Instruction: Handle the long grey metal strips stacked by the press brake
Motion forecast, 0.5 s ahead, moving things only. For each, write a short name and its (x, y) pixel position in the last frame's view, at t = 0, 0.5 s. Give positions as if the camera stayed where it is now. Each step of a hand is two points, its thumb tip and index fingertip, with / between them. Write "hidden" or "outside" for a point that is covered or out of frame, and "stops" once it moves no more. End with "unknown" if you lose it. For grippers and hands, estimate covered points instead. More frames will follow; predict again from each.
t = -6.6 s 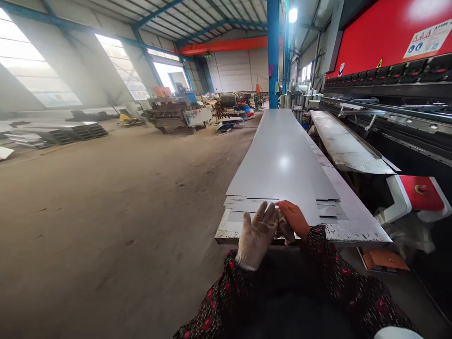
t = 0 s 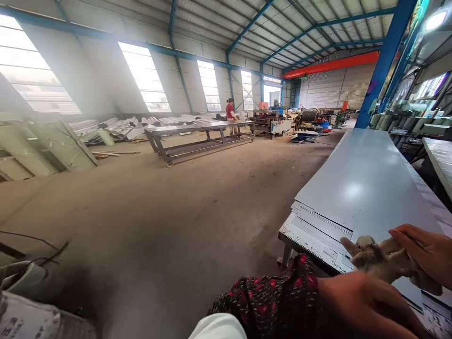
off-white work glove: (385, 261) (348, 258)
left hand: outside (326, 245)/(329, 252)
right hand: (390, 233)/(392, 242) (376, 229)/(373, 242)

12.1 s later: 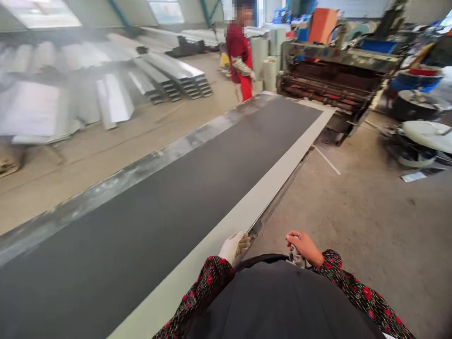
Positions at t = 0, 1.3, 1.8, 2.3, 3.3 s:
off-white work glove: (297, 256) (336, 194) hidden hidden (403, 120)
right hand: (287, 237)/(287, 242) (405, 171)/(384, 168) unknown

